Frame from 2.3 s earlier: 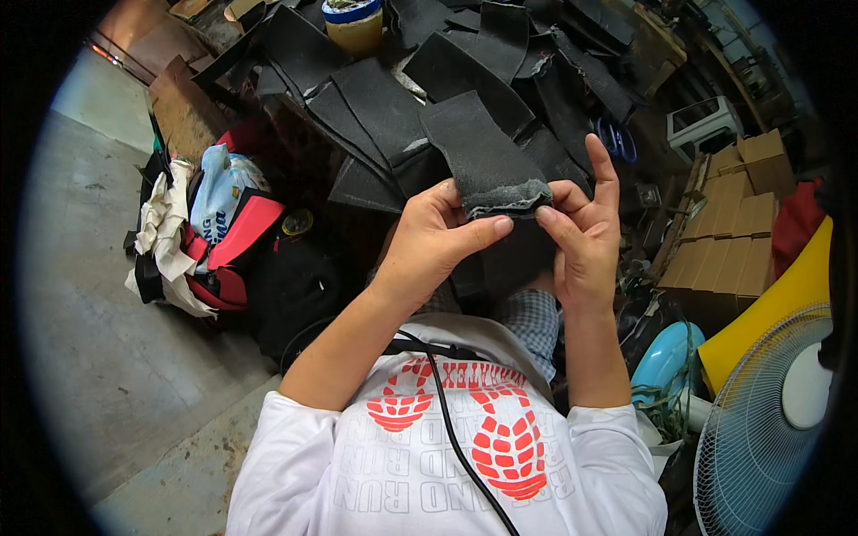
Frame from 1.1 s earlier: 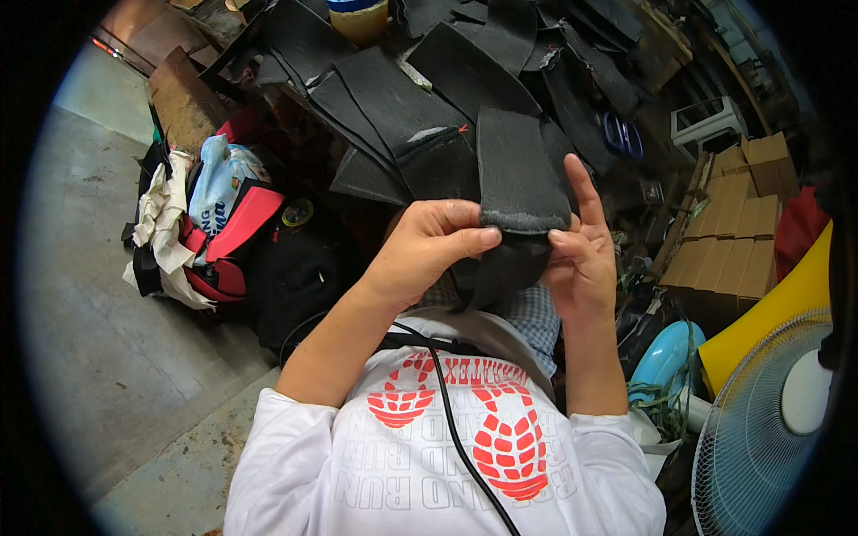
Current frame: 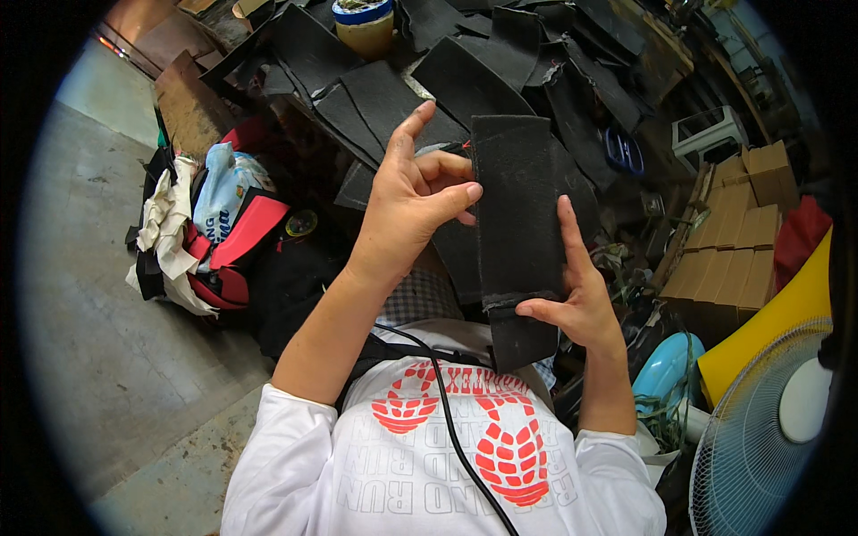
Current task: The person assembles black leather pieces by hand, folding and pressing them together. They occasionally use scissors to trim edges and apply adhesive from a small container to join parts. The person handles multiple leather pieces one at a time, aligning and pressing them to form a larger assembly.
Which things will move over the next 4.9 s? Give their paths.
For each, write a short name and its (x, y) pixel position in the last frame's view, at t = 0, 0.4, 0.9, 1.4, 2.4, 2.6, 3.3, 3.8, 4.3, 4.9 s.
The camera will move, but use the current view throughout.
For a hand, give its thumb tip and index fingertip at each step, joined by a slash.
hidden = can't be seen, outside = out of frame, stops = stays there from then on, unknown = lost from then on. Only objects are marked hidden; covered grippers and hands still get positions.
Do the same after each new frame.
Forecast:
black leather strip: (519, 248) (465, 216) (479, 118) (438, 139) (419, 149) (419, 149) (419, 149) (419, 149) (419, 149) hidden
black leather strip: hidden hidden hidden hidden outside (510, 94) (501, 192) (510, 207) (520, 235) (402, 141)
left hand: (480, 189)/(438, 109) (408, 157)/(368, 96) (345, 56)/(315, 21) (337, 68)/(348, 49) (467, 166)/(431, 105) (483, 180)/(467, 122) (503, 200)/(505, 179) (496, 212)/(506, 204) (506, 263)/(475, 266) (356, 96)/(288, 69)
right hand: (512, 314)/(555, 196) (525, 322)/(532, 232) (620, 196)/(628, 159) (573, 217)/(570, 166) outside (578, 108)/(599, 38) (517, 204)/(548, 132) (545, 218)/(570, 141) (577, 277)/(602, 188) (490, 230)/(528, 141)

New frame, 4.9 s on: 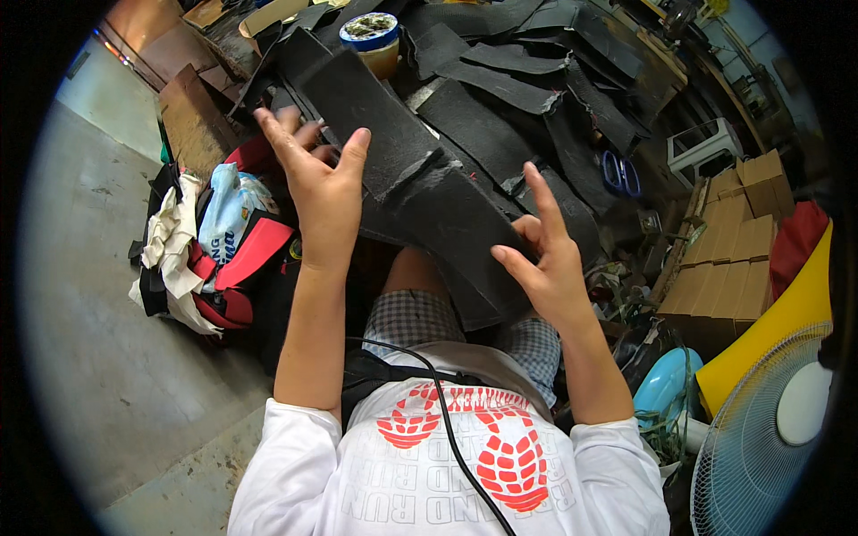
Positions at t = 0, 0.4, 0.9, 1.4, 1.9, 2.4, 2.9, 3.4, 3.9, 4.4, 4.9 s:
black leather strip: hidden hidden (499, 183) (513, 229) (519, 241) (521, 260) (405, 184) (395, 176) stops
black leather strip: hidden hidden hidden hidden hidden hidden hidden hidden (589, 110) (517, 219) (519, 234)
left hand: (366, 127)/(298, 96) (459, 195)/(438, 130) (516, 187)/(517, 172) (521, 242)/(517, 215) (509, 233)/(515, 229) (495, 280)/(489, 261) (355, 145)/(292, 116) (450, 198)/(431, 145) (496, 220)/(482, 161) (504, 233)/(512, 205) (520, 246)/(521, 226)
right hand: (493, 257)/(529, 171) (565, 133)/(594, 75) (522, 241)/(556, 157) (538, 243)/(575, 171) (536, 252)/(559, 178) (530, 279)/(565, 185) (456, 220)/(485, 129) (549, 124)/(580, 80) (630, 149)/(698, 97) (531, 231)/(570, 156) (537, 239)/(570, 168)

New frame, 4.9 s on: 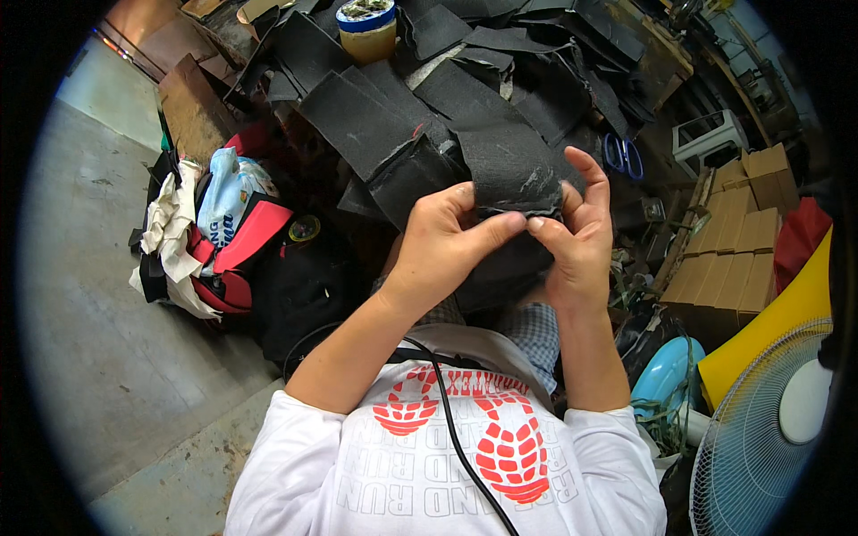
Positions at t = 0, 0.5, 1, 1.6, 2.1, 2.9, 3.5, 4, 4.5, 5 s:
black leather strip: (513, 205) (524, 222) (384, 136) (394, 134) stops
black leather strip: (463, 96) (463, 96) (463, 96) (463, 96) (472, 134) (483, 185) (491, 202) (503, 215) (518, 246) (447, 216)
left hand: (517, 223)/(520, 203) (508, 233)/(513, 218) (326, 125)/(246, 118) (442, 179)/(432, 138) (447, 170)/(428, 120) (493, 189)/(493, 169) (473, 202)/(483, 181) (488, 217)/(492, 200) (481, 289)/(508, 218) (417, 229)/(399, 133)
right hand: (535, 216)/(570, 146) (560, 233)/(582, 156) (457, 200)/(489, 112) (496, 69)/(523, 24) unknown

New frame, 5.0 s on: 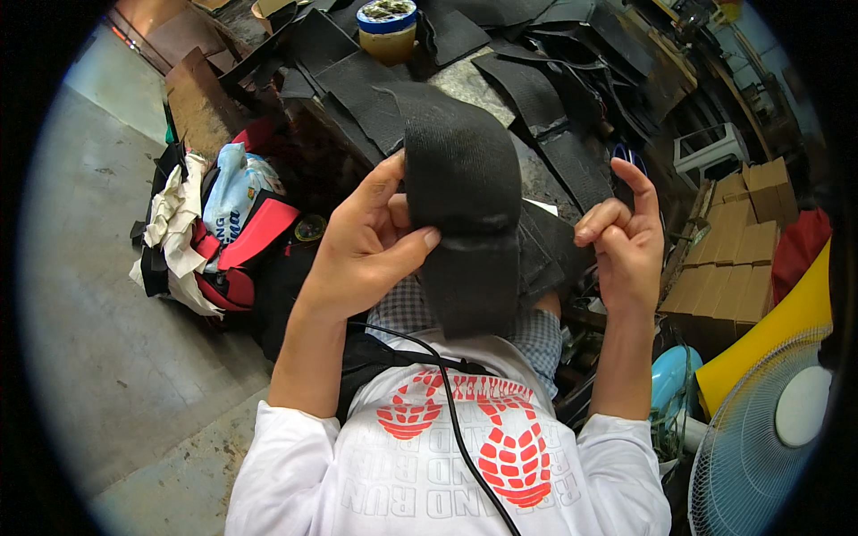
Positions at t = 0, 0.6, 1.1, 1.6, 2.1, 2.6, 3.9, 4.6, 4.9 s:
black leather strip: (465, 221) (475, 216) (420, 152) (448, 162) hidden hidden hidden hidden hidden
black leather strip: (543, 118) (543, 118) (543, 118) (543, 118) (447, 130) (425, 137) (416, 140) stops
folded black leather piece: (457, 35) (457, 35) (457, 35) (457, 35) (457, 35) (457, 35) (512, 120) (520, 138) (520, 138)
clear adhesive jar: (389, 43) (389, 43) (389, 43) (389, 43) (389, 43) (389, 43) (389, 43) (416, 33) (418, 33)
blue jar lid: (387, 15) (387, 15) (387, 15) (387, 15) (387, 15) (387, 15) (387, 15) (411, 14) outside
left hand: (439, 233)/(425, 137) (480, 231)/(449, 152) (332, 106)/(282, 83) (468, 177)/(452, 124) (413, 115)/(401, 83) (400, 119)/(308, 86) (433, 113)/(404, 66) (433, 16)/(392, 3) outside
right hand: (587, 223)/(606, 148) (504, 220)/(535, 144) (483, 204)/(520, 109) (540, 142)/(566, 85) (486, 150)/(490, 50) (494, 203)/(495, 123) (561, 167)/(529, 102) (405, 55)/outside (409, 59)/outside

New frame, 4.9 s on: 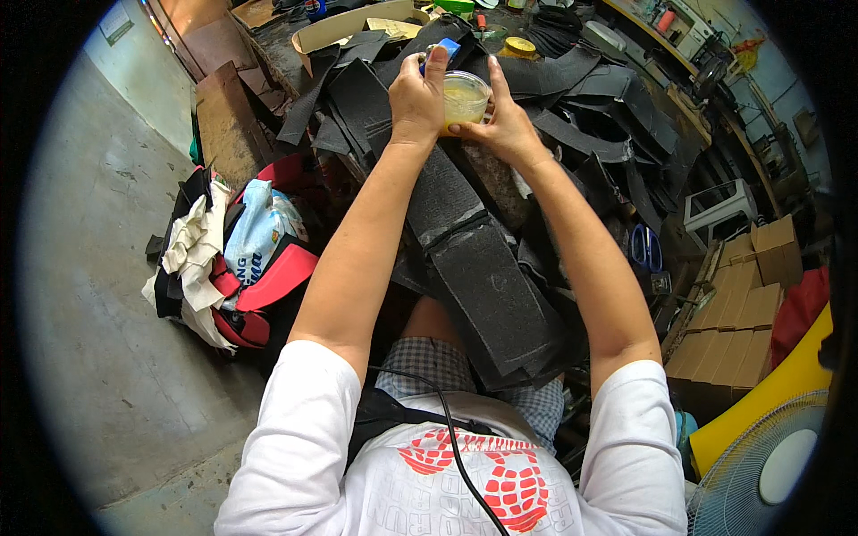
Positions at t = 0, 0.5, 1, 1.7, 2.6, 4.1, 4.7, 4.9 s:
folded black leather piece: (549, 223) (549, 223) (549, 223) (590, 222) (619, 355) (532, 384) (570, 370) (624, 337)
blue jar lid: (442, 55) (442, 62) (469, 81) (472, 90) stops
left hand: (445, 47)/(424, 55) (449, 58)/(423, 52) (478, 103)/(459, 55) (566, 233)/(573, 179) (621, 335)/(611, 314) (550, 345)/(561, 313) (578, 343)/(588, 322) (561, 348)/(574, 307)
right hand: (448, 125)/(487, 61) (453, 121)/(470, 84) (578, 197)/(589, 161) (608, 251)/(643, 199) (653, 340)/(710, 276) (563, 384)/(586, 346) (613, 352)/(657, 287) (653, 338)/(687, 247)

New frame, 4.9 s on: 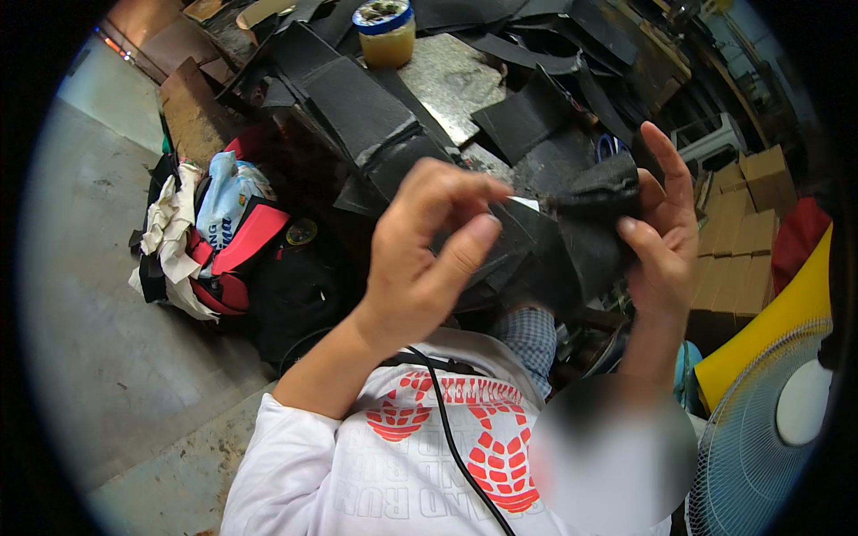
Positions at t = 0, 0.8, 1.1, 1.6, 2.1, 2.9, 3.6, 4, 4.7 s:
folded black leather piece: (583, 228) (410, 197) (423, 196) (424, 191) (432, 198) (480, 213) (478, 208) (481, 210) (542, 249)
blue jar lid: (383, 15) (379, 15) outside (443, 27) (385, 16) (400, 11) stops
left hand: (499, 236)/(508, 189) (384, 168)/(397, 144) (416, 187)/(423, 151) (399, 166)/(415, 151) (422, 173)/(418, 150) (482, 171)/(494, 150) (468, 167)/(483, 149) (465, 170)/(479, 149) (553, 241)/(565, 194)
right hand: (619, 227)/(641, 124) (363, 28)/outside outside (401, 40)/(403, 17) (377, 30)/outside (483, 201)/(499, 115) (514, 245)/(521, 176) (546, 256)/(522, 179) (631, 174)/(584, 140)

